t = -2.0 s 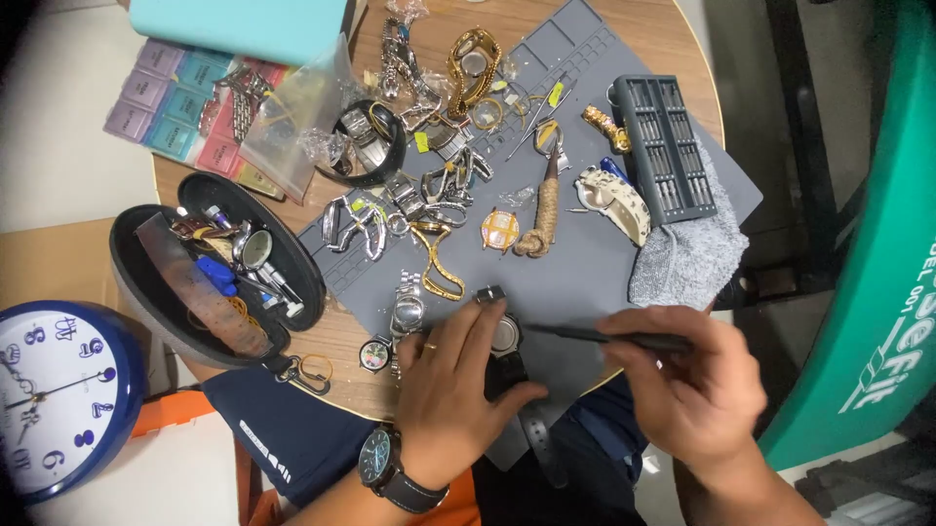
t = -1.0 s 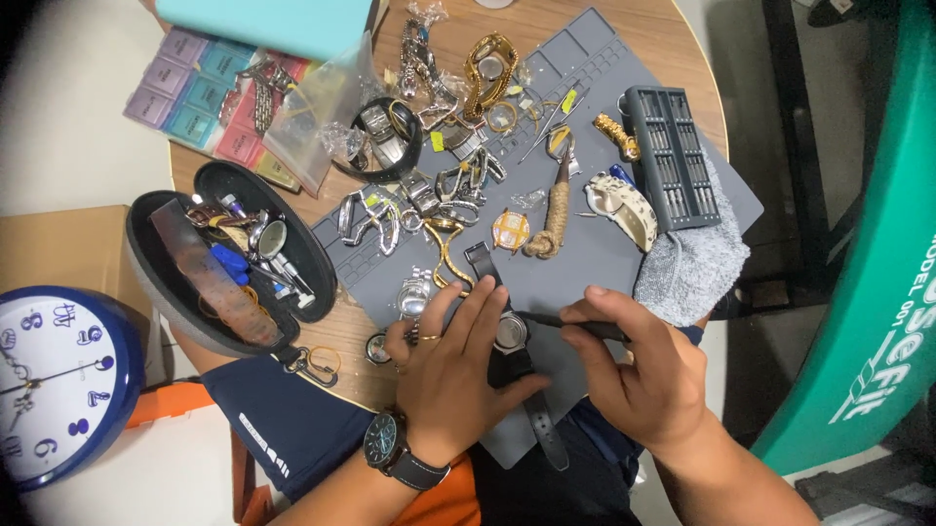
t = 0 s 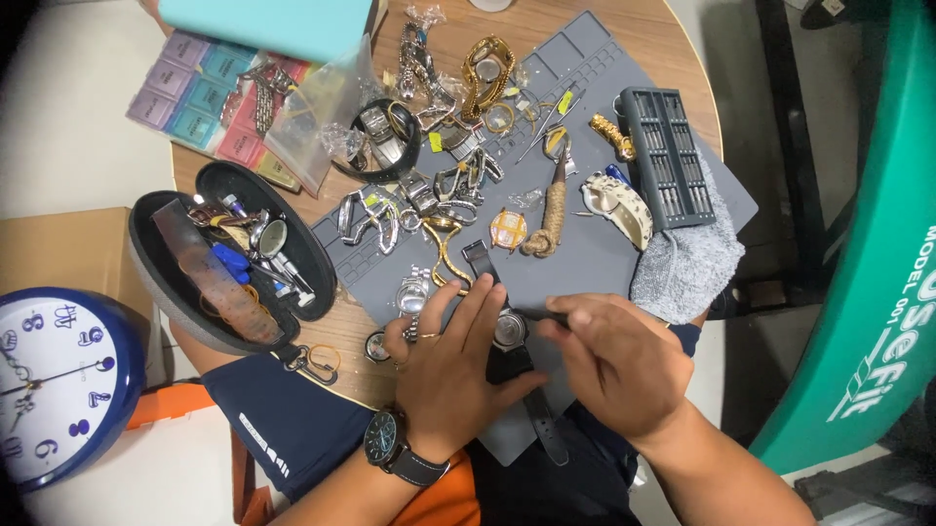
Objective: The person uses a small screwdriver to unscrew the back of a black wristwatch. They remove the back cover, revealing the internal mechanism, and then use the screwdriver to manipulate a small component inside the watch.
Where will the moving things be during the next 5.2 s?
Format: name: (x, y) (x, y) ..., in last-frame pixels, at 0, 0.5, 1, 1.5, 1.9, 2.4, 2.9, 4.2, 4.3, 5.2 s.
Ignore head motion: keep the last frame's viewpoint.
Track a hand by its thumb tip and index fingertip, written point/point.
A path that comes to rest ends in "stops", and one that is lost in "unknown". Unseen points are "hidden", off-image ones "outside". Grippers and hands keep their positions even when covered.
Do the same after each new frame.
right hand: (558, 328)/(578, 327) (559, 312)/(579, 301) (549, 314)/(557, 301) (537, 319)/(563, 297) (543, 319)/(560, 303) (548, 323)/(562, 299) (543, 319)/(566, 294) (531, 326)/(576, 299) (542, 319)/(577, 291) (545, 321)/(574, 291)

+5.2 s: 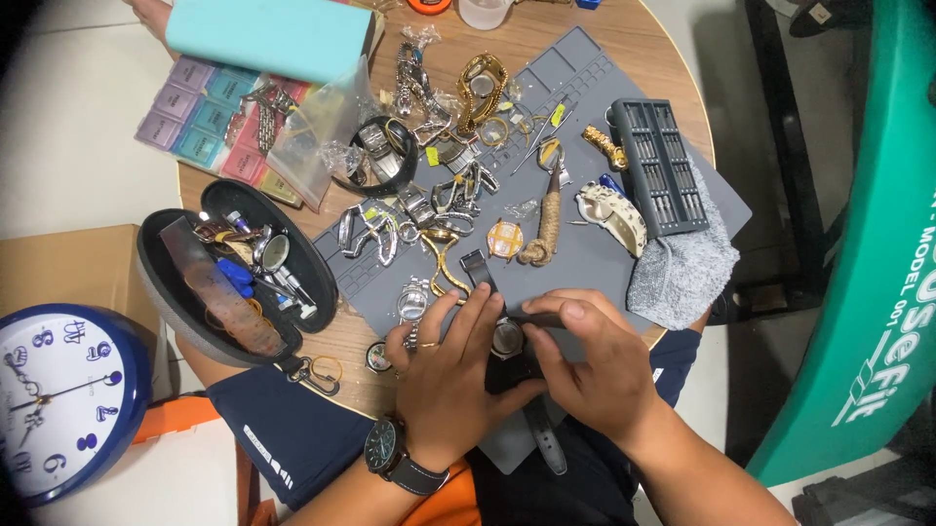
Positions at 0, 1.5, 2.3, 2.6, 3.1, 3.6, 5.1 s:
right hand: (538, 329)/(563, 300) (533, 330)/(574, 300) (537, 328)/(577, 303) (549, 329)/(576, 299) (544, 331)/(569, 301) (542, 329)/(577, 303) (548, 333)/(586, 304)

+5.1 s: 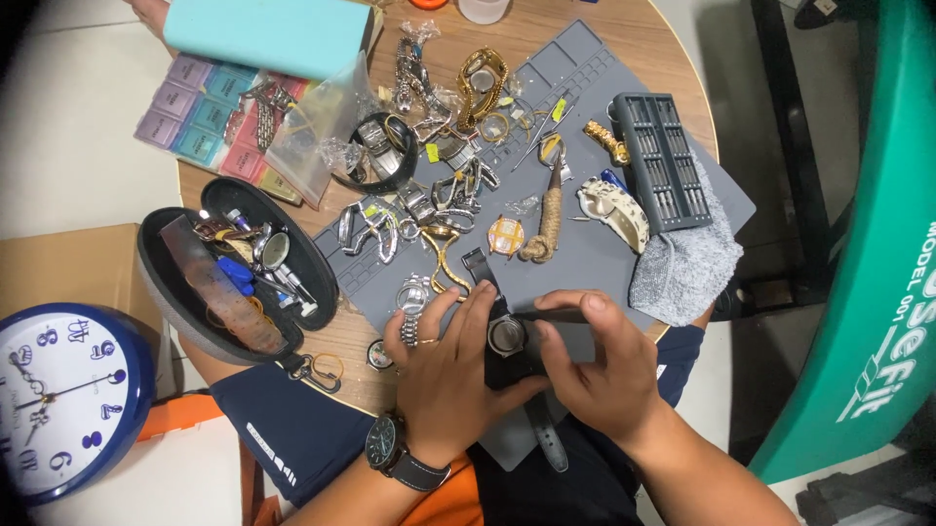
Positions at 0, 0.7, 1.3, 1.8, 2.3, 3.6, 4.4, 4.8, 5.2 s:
small black screwdriver: (560, 316) (565, 319) (560, 316) (563, 322) (542, 307) (548, 273) (599, 280) (581, 274) (593, 268)
left hand: (553, 375)/(491, 291) (552, 375)/(491, 291) (550, 374)/(490, 291) (552, 374)/(492, 290) (547, 371)/(490, 289) (549, 384)/(500, 297) (550, 372)/(505, 271) (547, 377)/(510, 265) (553, 372)/(508, 274)
right hand: (548, 330)/(587, 302) (553, 332)/(601, 301) (548, 330)/(591, 302) (549, 335)/(592, 308) (548, 329)/(541, 268) (555, 297)/(543, 227) (590, 290)/(579, 259) (579, 289)/(568, 269) (571, 284)/(589, 289)

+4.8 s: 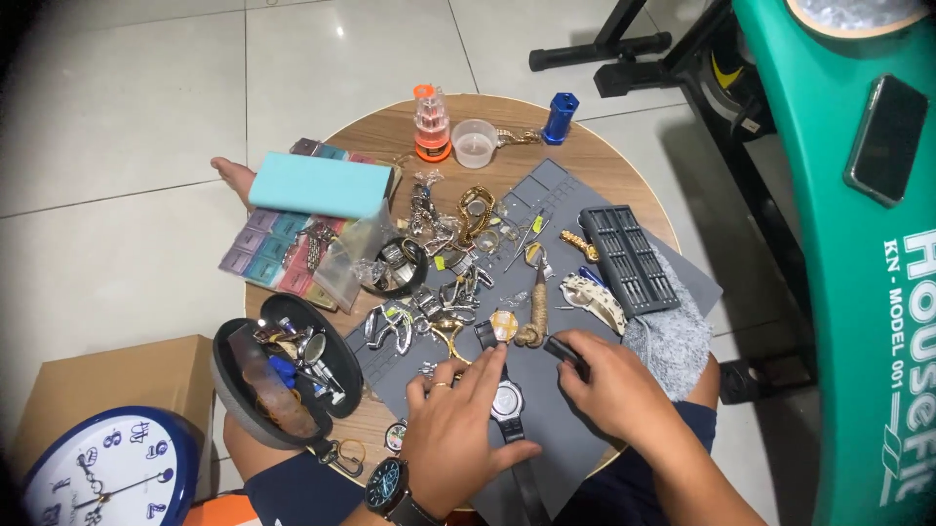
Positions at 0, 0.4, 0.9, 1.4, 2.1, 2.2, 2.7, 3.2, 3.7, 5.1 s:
small black screwdriver: (565, 354) (574, 347) (608, 359) (558, 407) (554, 409) (544, 406) (537, 406) (527, 410) stops
left hand: (543, 449)/(502, 348) (543, 441)/(500, 355) (545, 443)/(499, 357) (538, 437)/(498, 360) stops
right hand: (563, 366)/(554, 350) (557, 363)/(572, 365) (613, 347)/(606, 329) (550, 412)/(560, 395) (540, 409)/(555, 398) (544, 421)/(578, 384) (542, 420)/(552, 400) (542, 426)/(541, 411) (532, 416)/(544, 406) (536, 421)/(545, 404)

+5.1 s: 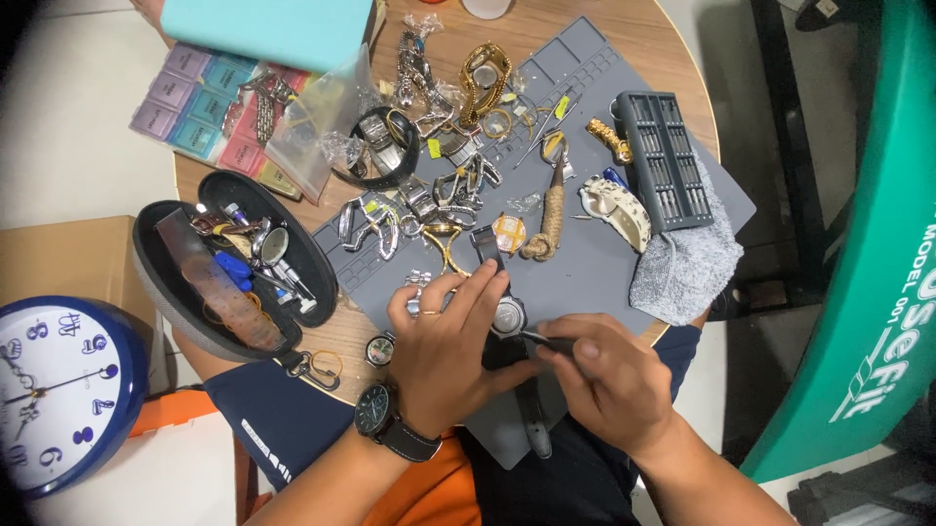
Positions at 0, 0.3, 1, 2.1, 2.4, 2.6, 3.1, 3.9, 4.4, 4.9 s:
small black screwdriver: (553, 342) (587, 338) (572, 313) (517, 312) (510, 307) (510, 304) (509, 305) (518, 56) outside outside
left hand: (546, 363)/(503, 281) (544, 365)/(504, 280) (543, 367)/(501, 275) (540, 352)/(494, 266) (537, 351)/(493, 268) (540, 354)/(492, 268) (536, 351)/(492, 268) (550, 376)/(497, 272) (542, 380)/(495, 273) (540, 390)/(493, 278)
right hand: (554, 354)/(587, 346) (590, 353)/(641, 330) (568, 334)/(630, 307) (516, 319)/(535, 301) (513, 318)/(510, 306) (525, 318)/(521, 292) (520, 319)/(525, 294) outside outside outside

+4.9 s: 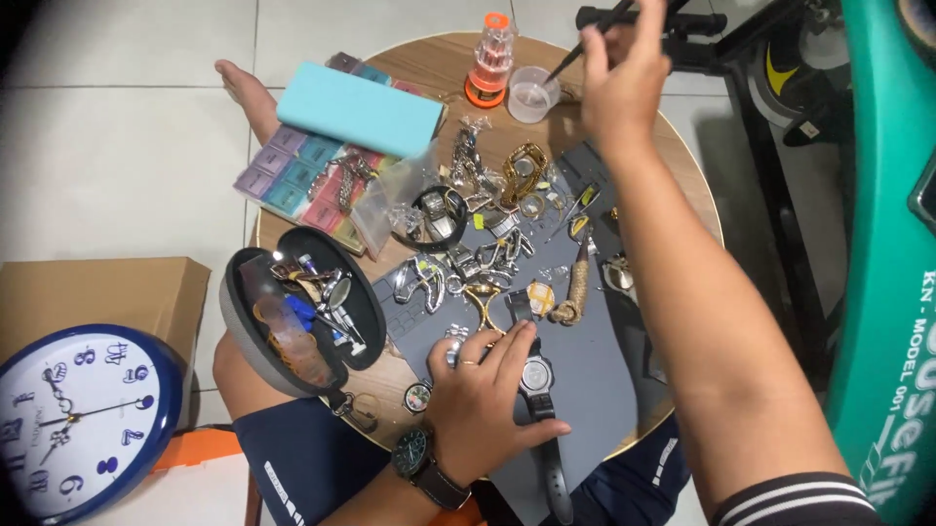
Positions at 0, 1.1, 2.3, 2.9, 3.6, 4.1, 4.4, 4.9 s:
small black screwdriver: (588, 44) (766, 353) (605, 357) (585, 346) (580, 352) (554, 355) (553, 349) (571, 344)
left hand: (573, 431)/(530, 329) (578, 420)/(536, 323) (581, 415)/(528, 320) (576, 414)/(523, 317) (577, 411)/(525, 317) (568, 396)/(527, 320) (570, 402)/(527, 320) (579, 412)/(528, 318)
right hand: (588, 30)/outside (767, 359)/(834, 349) (608, 372)/(652, 345) (584, 358)/(625, 330) (573, 368)/(610, 345) (538, 370)/(572, 346) (540, 368)/(569, 340) (551, 357)/(588, 330)

